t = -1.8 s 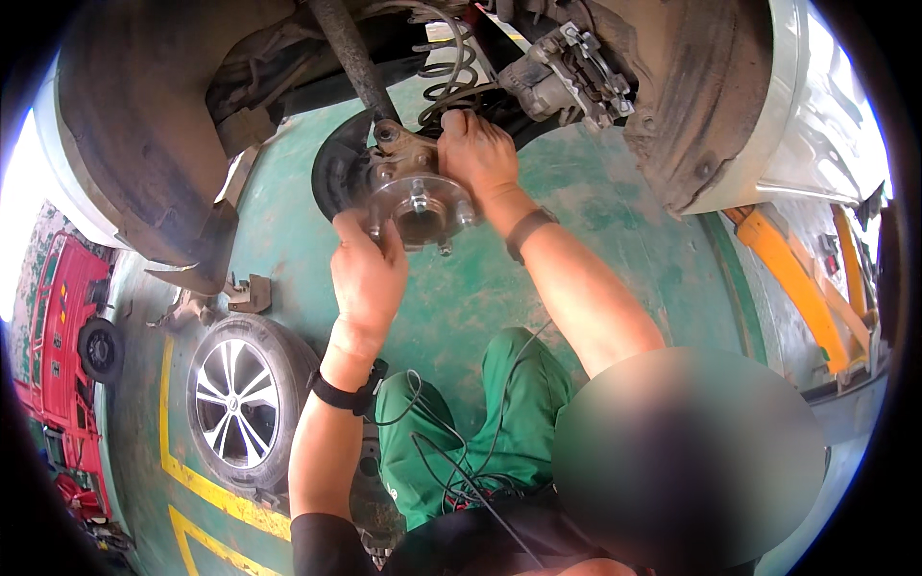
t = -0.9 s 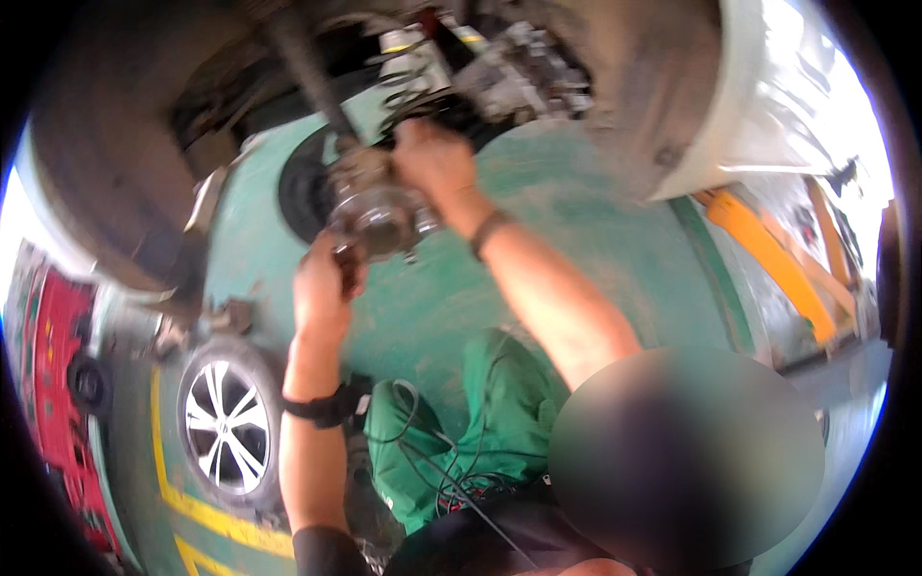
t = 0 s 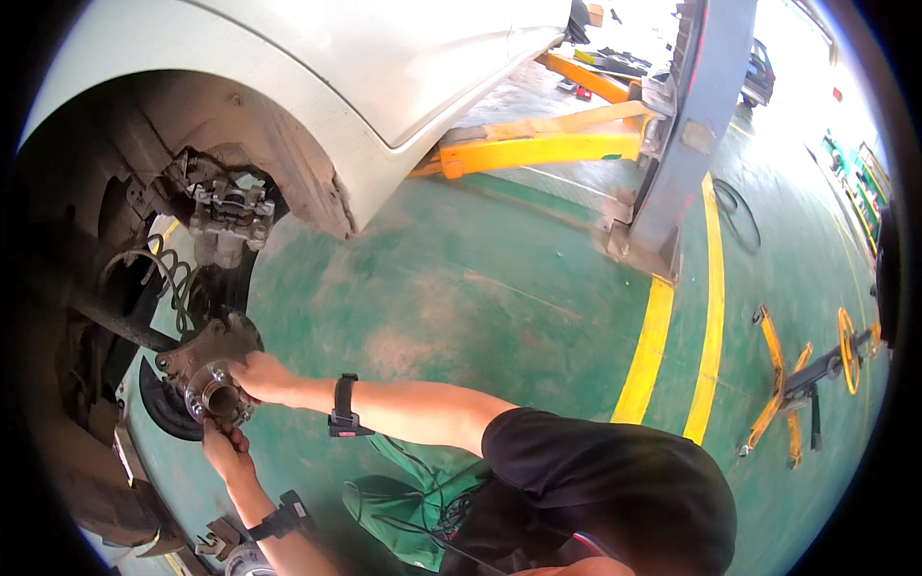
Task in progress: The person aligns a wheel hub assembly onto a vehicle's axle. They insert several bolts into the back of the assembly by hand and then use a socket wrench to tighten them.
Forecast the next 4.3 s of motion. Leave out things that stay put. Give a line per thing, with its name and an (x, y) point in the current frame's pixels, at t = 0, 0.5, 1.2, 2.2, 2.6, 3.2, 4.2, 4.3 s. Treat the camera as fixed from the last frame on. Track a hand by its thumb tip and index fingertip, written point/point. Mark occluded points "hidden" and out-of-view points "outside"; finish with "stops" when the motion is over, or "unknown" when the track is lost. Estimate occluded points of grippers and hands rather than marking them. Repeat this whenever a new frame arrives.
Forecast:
handful of dark bolts: (235, 436) (236, 443) (235, 446) (241, 441) (246, 438) (250, 439) stops
left hand: (206, 416)/(217, 420) (206, 424)/(220, 429) (209, 431)/(223, 431) (218, 429)/(235, 430) stops
right hand: (234, 362)/(245, 389) (215, 374)/(227, 383) (210, 381)/(222, 407) (205, 384)/(223, 402) (207, 382)/(224, 398) (213, 380)/(229, 396) (212, 383)/(236, 389) (213, 382)/(236, 393)

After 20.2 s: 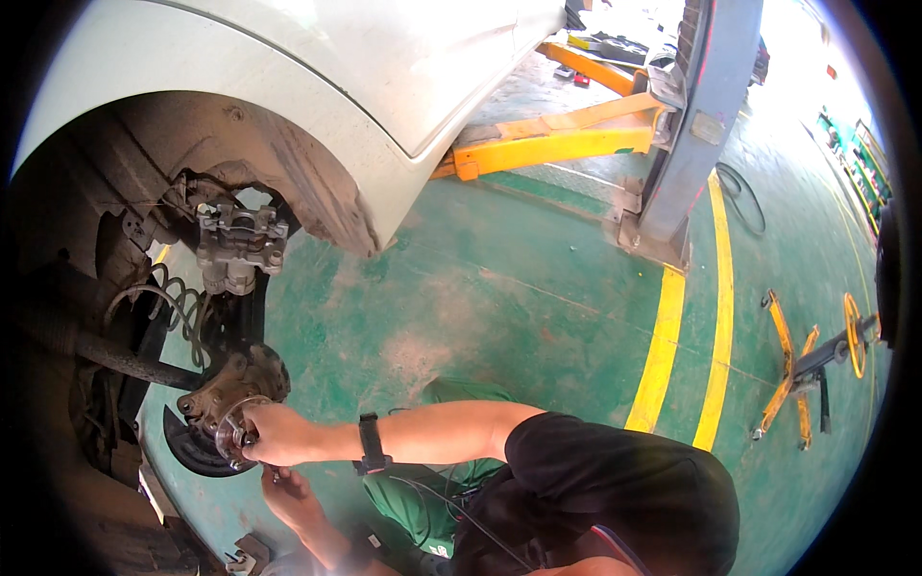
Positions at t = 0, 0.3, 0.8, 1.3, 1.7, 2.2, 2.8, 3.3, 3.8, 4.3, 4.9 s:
handful of dark bolts: (279, 477) (286, 472) (332, 441) (318, 439) (319, 435) (313, 441) (322, 432) (316, 444) stops
left hand: (262, 465)/(272, 464) (275, 465)/(269, 457) (264, 464)/(251, 462) (161, 402)/(144, 393) (173, 378)/(182, 396) stops
right hand: (251, 444)/(251, 431) (261, 448)/(262, 464) (306, 418)/(311, 438) (295, 416)/(295, 435) (297, 413)/(297, 429) (292, 414)/(293, 434) (299, 406)/(301, 425) (295, 412)/(297, 431) stops

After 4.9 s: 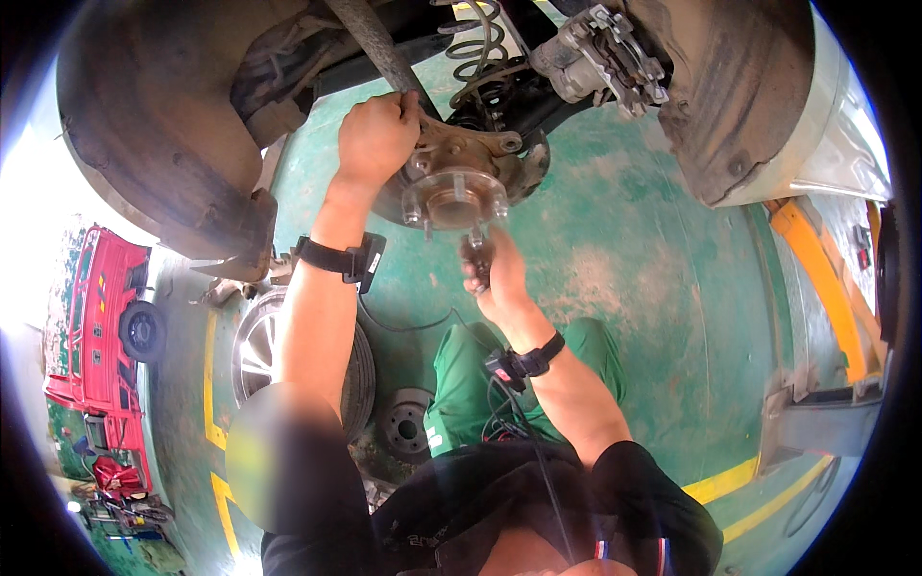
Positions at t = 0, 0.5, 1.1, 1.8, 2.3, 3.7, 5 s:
handful of dark bolts: (480, 265) (486, 266) (452, 256) (452, 258) (460, 254) stops
left hand: (415, 95)/(402, 117) (413, 95)/(400, 116) (380, 97)/(375, 114) (393, 91)/(388, 111) stops
right hand: (493, 227)/(471, 242) (494, 227)/(474, 237) (465, 225)/(448, 240) (469, 224)/(450, 237) stops

